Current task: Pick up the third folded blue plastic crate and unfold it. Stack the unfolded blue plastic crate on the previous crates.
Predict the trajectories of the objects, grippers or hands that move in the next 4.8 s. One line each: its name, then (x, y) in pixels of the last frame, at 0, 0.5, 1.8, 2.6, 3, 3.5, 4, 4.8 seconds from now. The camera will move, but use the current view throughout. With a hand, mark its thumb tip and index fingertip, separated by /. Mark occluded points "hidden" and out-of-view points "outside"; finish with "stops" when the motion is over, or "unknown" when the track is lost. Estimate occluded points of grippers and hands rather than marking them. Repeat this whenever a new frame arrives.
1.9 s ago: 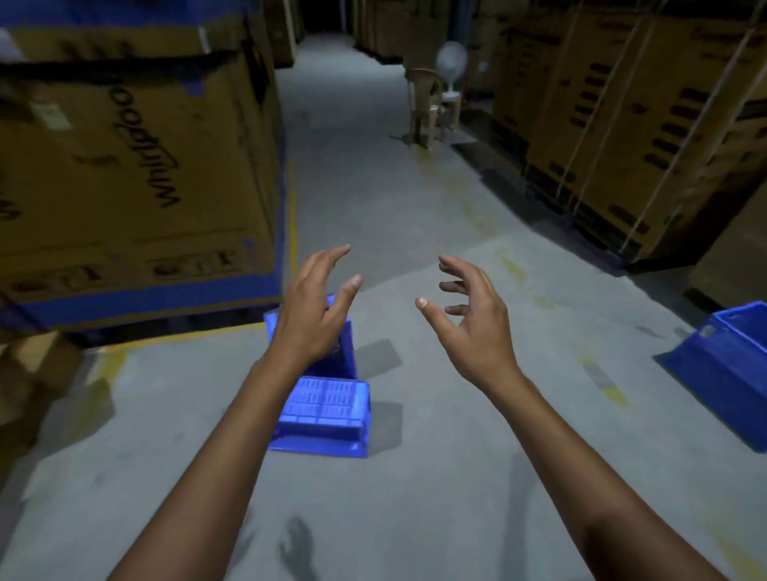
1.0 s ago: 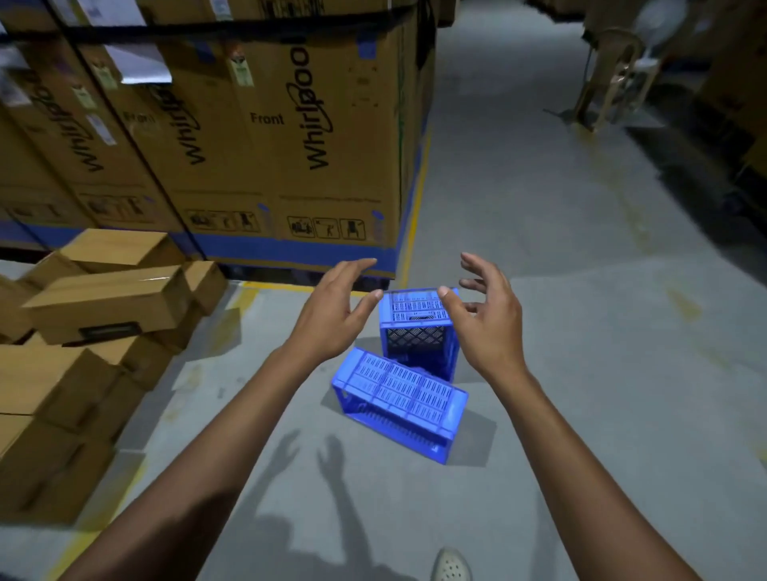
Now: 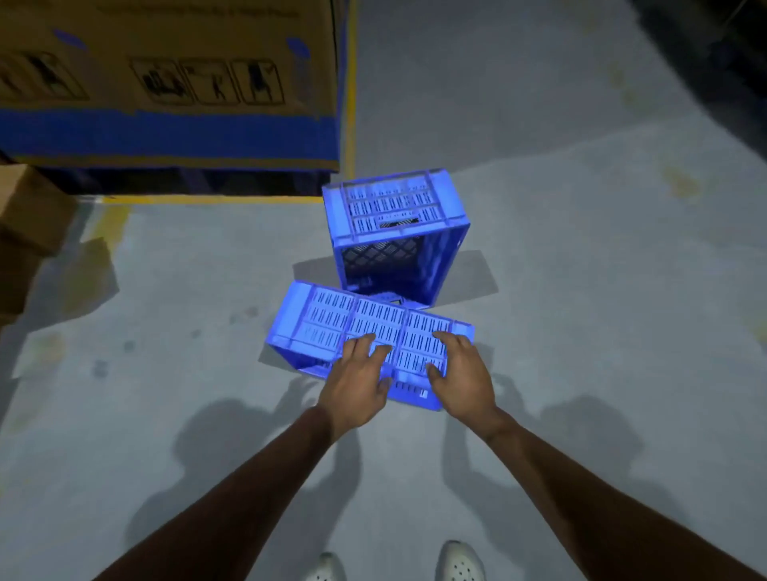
blue plastic crate: (369, 344) (368, 339) (385, 455) (321, 388) (351, 362) (442, 362) (618, 418) outside
left hand: (387, 378)/(387, 350) (384, 393)/(383, 376) (384, 420)/(391, 416) (250, 361)/(260, 321) unknown
right hand: (431, 368)/(436, 338) (422, 388)/(418, 368) (369, 473)/(380, 437) (513, 316)/(465, 134) outside/(520, 398) (548, 568)/(560, 418) outside unknown

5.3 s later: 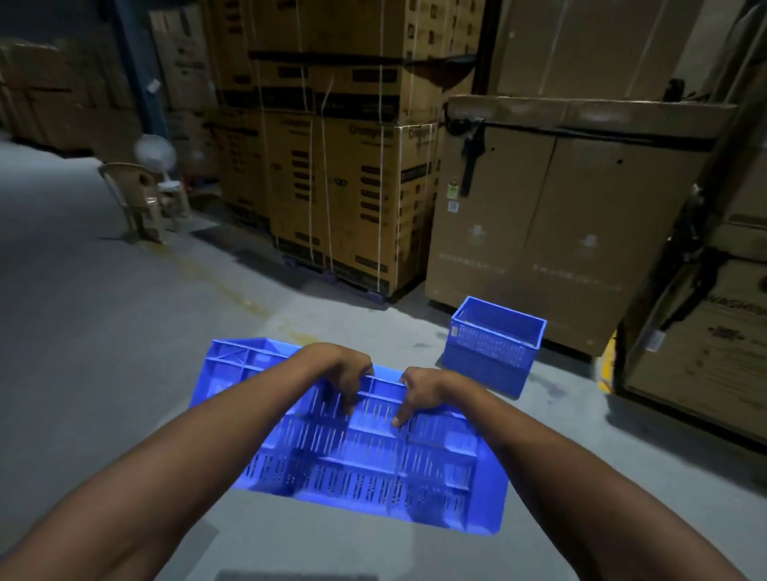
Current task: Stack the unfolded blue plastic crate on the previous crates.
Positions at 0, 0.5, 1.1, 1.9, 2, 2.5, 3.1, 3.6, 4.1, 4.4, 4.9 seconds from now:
blue plastic crate: (354, 434) (385, 313) (438, 252) (453, 255) (452, 261) (448, 289) (459, 298) (481, 306) (501, 314) stops
left hand: (343, 414)/(357, 403) (365, 298)/(371, 290) (430, 253)/(429, 248) (440, 250)/(444, 251) (433, 264)/(438, 259) (440, 285)/(443, 287) (449, 292)/(454, 294) (472, 299)/(476, 302) (492, 307)/(496, 309) (493, 309)/(495, 309) (496, 313)/(503, 300)
right hand: (393, 426)/(403, 403) (397, 303)/(405, 292) (448, 256)/(452, 254) (459, 252)/(459, 254) (456, 260)/(457, 260) (455, 289)/(455, 290) (466, 298)/(466, 299) (489, 307)/(489, 308) (511, 315)/(511, 316) (511, 315)/(510, 315) (504, 316)/(510, 306)

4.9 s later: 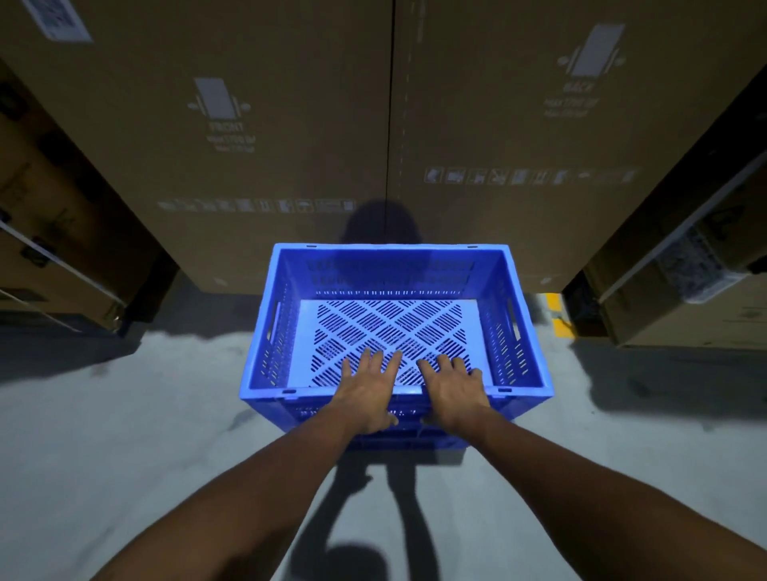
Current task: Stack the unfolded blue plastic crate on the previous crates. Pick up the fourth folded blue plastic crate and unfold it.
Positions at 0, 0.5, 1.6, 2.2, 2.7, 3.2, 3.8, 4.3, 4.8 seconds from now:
blue plastic crate: (395, 332) (412, 359) stops
left hand: (395, 417)/(397, 349) (356, 404)/(340, 261) unknown
right hand: (420, 418)/(422, 362) (372, 436)/(437, 284) unknown

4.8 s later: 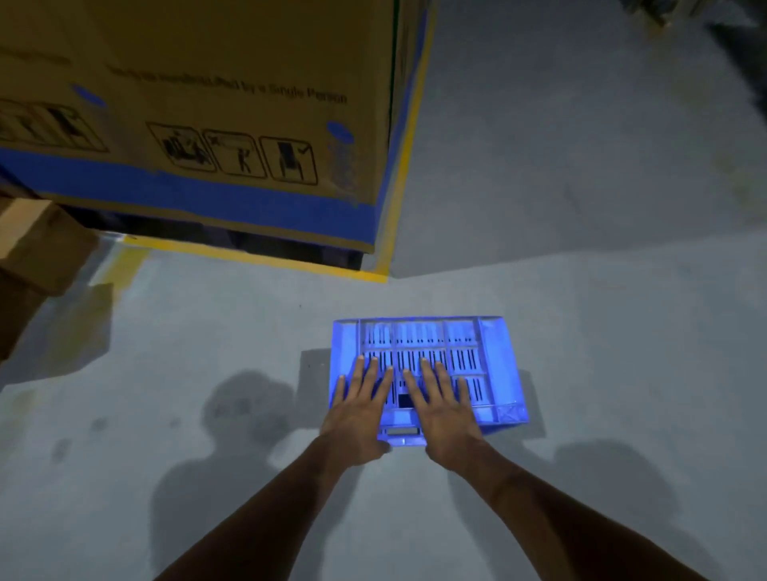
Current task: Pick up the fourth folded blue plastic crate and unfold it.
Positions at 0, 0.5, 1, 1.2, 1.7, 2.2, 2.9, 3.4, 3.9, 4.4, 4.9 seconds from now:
blue plastic crate with dusty bottom: (422, 377) (428, 427) (475, 459) (533, 382) hidden hidden hidden hidden hidden hidden hidden
left hand: (392, 438)/(390, 364) (370, 404)/(386, 352) (383, 372)/(384, 330) (510, 153)/(456, 292) unknown
right hand: (429, 440)/(412, 368) (437, 408)/(426, 386) (517, 371)/(494, 306) (650, 277)/(626, 128) unknown

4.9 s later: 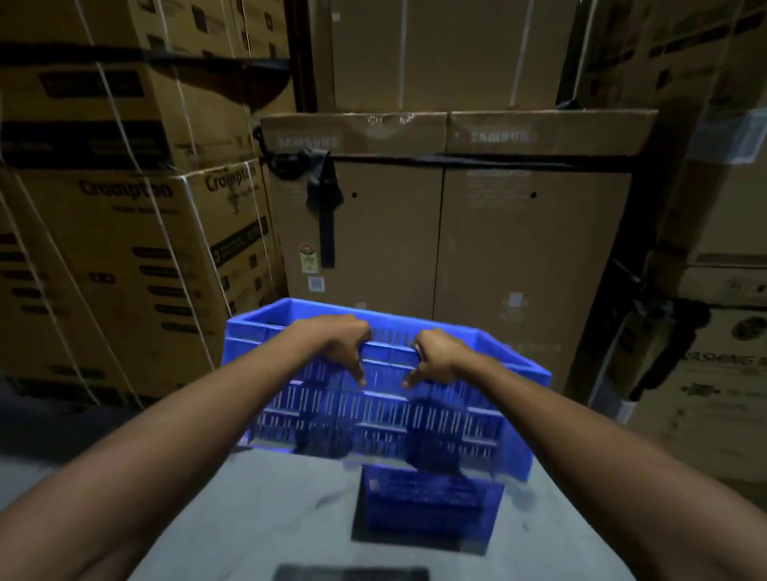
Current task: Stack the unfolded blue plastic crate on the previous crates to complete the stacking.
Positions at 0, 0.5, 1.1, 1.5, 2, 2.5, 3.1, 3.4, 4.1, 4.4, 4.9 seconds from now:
blue plastic crate with dusty bottom: (383, 389) (328, 316) (335, 352) (351, 371) (379, 373) (423, 375) (440, 378) (441, 377) (431, 373) (430, 370) (436, 374)
left hand: (367, 386)/(355, 356) (315, 335)/(315, 327) (319, 386)/(322, 385) (335, 400)/(339, 399) (366, 400)/(370, 401) (410, 402)/(414, 402) (428, 405)/(432, 404) (438, 406)/(434, 396) (378, 375)/(378, 375) (372, 380)/(379, 376) (413, 382)/(411, 380)
right hand: (402, 387)/(424, 368) (349, 337)/(353, 327) (350, 383)/(349, 385) (367, 395)/(365, 397) (402, 400)/(399, 401) (447, 405)/(444, 405) (463, 407)/(460, 406) (451, 415)/(452, 404) (377, 407)/(380, 405) (374, 405)/(379, 405) (406, 410)/(412, 402)

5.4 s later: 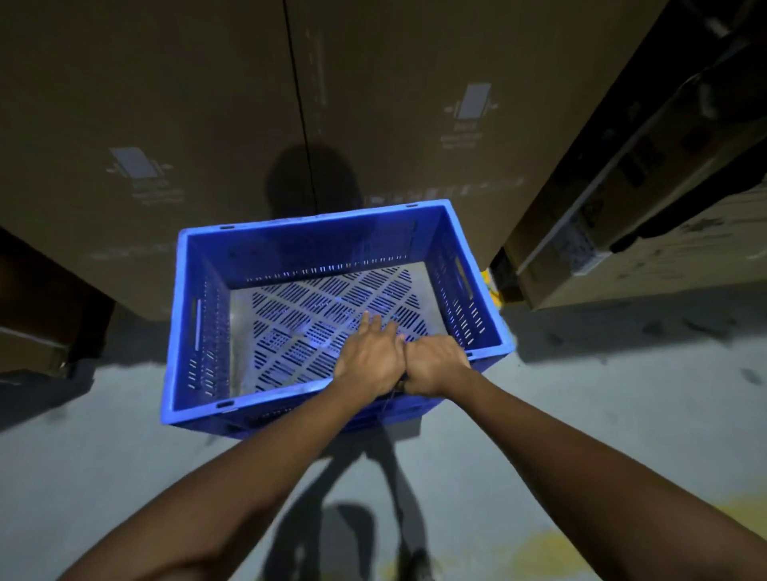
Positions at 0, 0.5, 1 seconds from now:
left hand: (398, 333)/(390, 326) (400, 335)/(389, 327) (457, 328)/(431, 305)
right hand: (391, 377)/(406, 356) (401, 378)/(408, 362) (454, 369)/(452, 312)

